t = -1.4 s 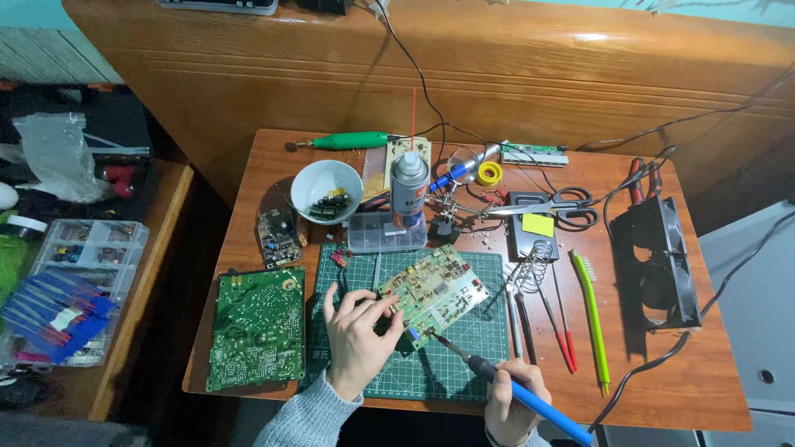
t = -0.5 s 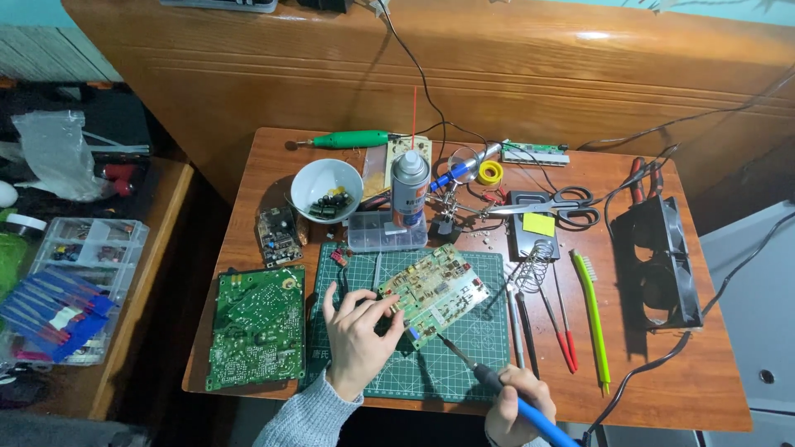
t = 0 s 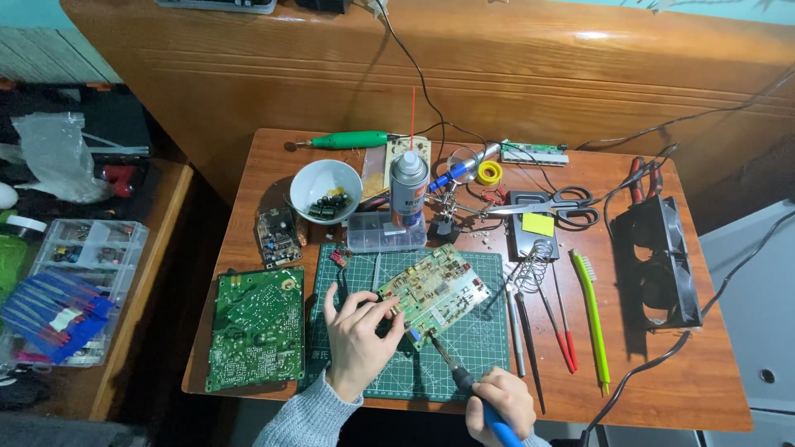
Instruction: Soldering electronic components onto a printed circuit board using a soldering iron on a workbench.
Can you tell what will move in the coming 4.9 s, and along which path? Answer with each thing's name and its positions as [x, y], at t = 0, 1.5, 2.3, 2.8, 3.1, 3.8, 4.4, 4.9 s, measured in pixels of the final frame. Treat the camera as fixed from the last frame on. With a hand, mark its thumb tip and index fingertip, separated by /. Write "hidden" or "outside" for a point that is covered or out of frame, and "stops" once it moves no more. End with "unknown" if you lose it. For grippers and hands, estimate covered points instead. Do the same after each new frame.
blue-handled soldering iron: [483, 405] [488, 405] [517, 364] [496, 353] [488, 351] [480, 354] [489, 350] [488, 348]
right hand: [473, 391]/[472, 387] [484, 398]/[482, 388] [502, 345]/[501, 339] [476, 333]/[477, 335] [467, 331]/[469, 332] [464, 334]/[465, 338] [470, 328]/[471, 332] [469, 327]/[470, 330]

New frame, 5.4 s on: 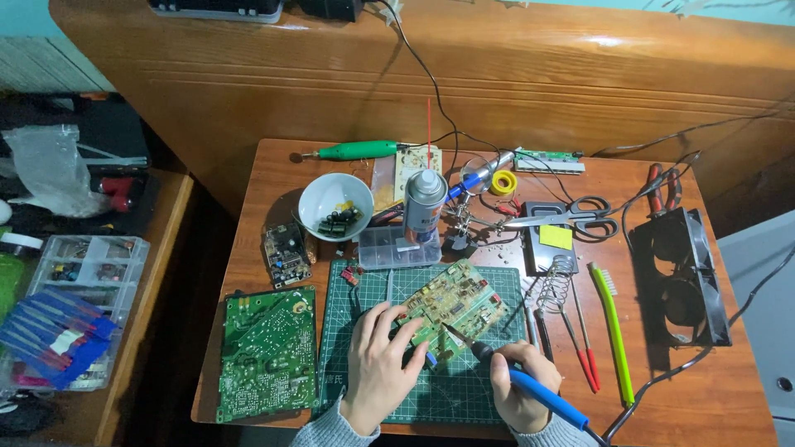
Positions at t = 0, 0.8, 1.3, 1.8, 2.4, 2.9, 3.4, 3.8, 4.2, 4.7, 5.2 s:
blue-handled soldering iron: [515, 376] [515, 376] [517, 376] [515, 375] [517, 384] [515, 390] [511, 390] stops
right hand: [496, 354]/[495, 357] [496, 355]/[494, 356] [500, 356]/[498, 357] [497, 353]/[495, 358] [501, 363]/[498, 367] [497, 367]/[495, 371] [492, 366]/[492, 373] [495, 368]/[495, 376] [493, 367]/[493, 375] stops

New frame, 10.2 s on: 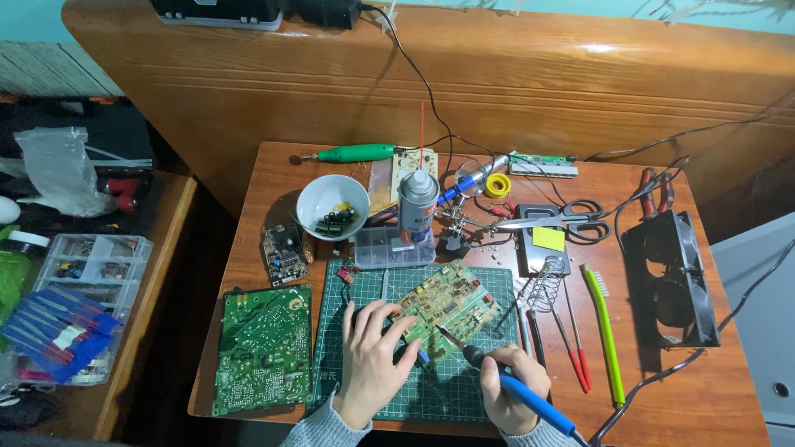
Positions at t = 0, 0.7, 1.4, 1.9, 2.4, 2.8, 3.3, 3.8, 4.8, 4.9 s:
blue-handled soldering iron: [504, 380] [503, 382] [493, 384] [487, 385] [485, 388] [481, 387] [479, 387] [485, 387] [497, 386] [498, 382]
left hand: [418, 339]/[412, 321] [417, 340]/[412, 322] [395, 342]/[408, 308] [398, 340]/[409, 313] [399, 339]/[408, 318] stops
right hand: [487, 358]/[487, 361] [486, 361]/[485, 364] [471, 361]/[471, 362] [466, 364]/[469, 370] [465, 366]/[466, 371] [460, 368]/[462, 369] [456, 368]/[459, 368] [465, 366]/[468, 368] [480, 364]/[478, 368] [481, 361]/[481, 364]

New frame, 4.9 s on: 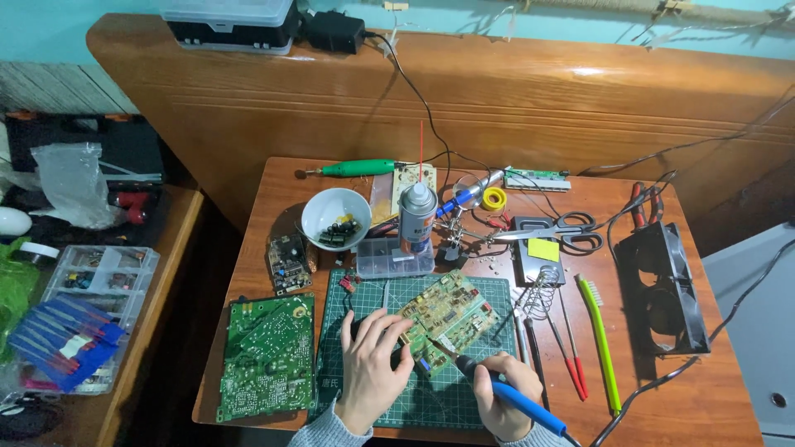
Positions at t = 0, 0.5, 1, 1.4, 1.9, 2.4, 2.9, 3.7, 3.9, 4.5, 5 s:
light green and tan circuit board: [446, 322] [447, 325] [447, 323] [447, 323] [447, 323] [449, 329] [452, 334] [453, 339] [449, 334] [443, 328] [441, 328]
blue-handled soldering iron: [496, 386] [495, 386] [490, 380] [491, 380] [492, 379] [502, 389] [514, 396] stops
left hand: [406, 345]/[410, 326] [417, 346]/[410, 327] [418, 349]/[411, 334] [419, 349]/[411, 337] [419, 348]/[411, 336] [420, 354]/[413, 335] [430, 375]/[425, 342] [446, 389]/[435, 334] [453, 387]/[430, 335] [451, 382]/[431, 311] [447, 379]/[433, 327]
right hand: [479, 365]/[479, 369] [478, 363]/[478, 364] [471, 360]/[473, 358] [473, 359]/[475, 360] [475, 357]/[476, 361] [486, 365]/[484, 369] [499, 373]/[496, 371] stops

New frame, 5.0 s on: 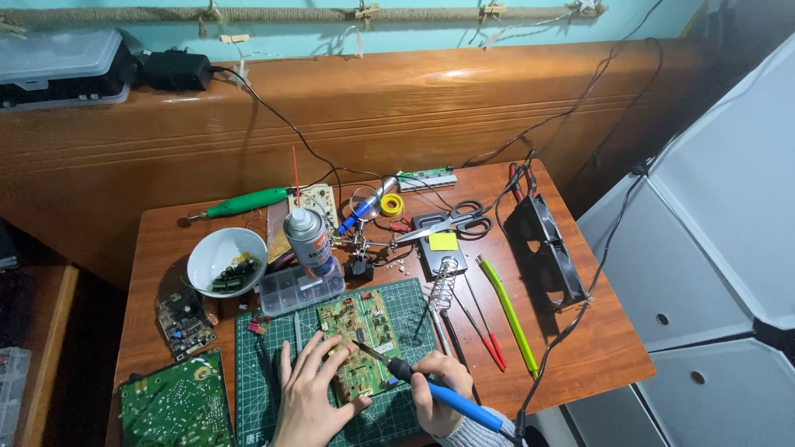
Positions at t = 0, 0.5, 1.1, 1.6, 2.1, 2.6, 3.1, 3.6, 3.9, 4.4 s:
light green and tan circuit board: [360, 345] [360, 347] [353, 342] [355, 344] [356, 338] [347, 332] [347, 333] [341, 331] stops
blue-handled soldering iron: [432, 390] [436, 392] [437, 394] [435, 394] [435, 396] [433, 397] [433, 398] [434, 404] [436, 405] [429, 408]
left hand: [375, 395]/[353, 346] [379, 401]/[341, 333] [369, 399]/[336, 336] [360, 403]/[331, 330] [360, 397]/[340, 340] [355, 393]/[337, 343] [353, 392]/[341, 345] [350, 389]/[340, 348] [347, 387]/[340, 350] [345, 385]/[341, 352]
right hand: [415, 373]/[415, 372] [419, 374]/[417, 374] [419, 377]/[419, 375] [418, 379]/[417, 377] [417, 380]/[415, 378] [414, 380]/[414, 381] [418, 382]/[413, 380] [420, 393]/[412, 386] [421, 390]/[414, 386] [412, 392]/[411, 391]

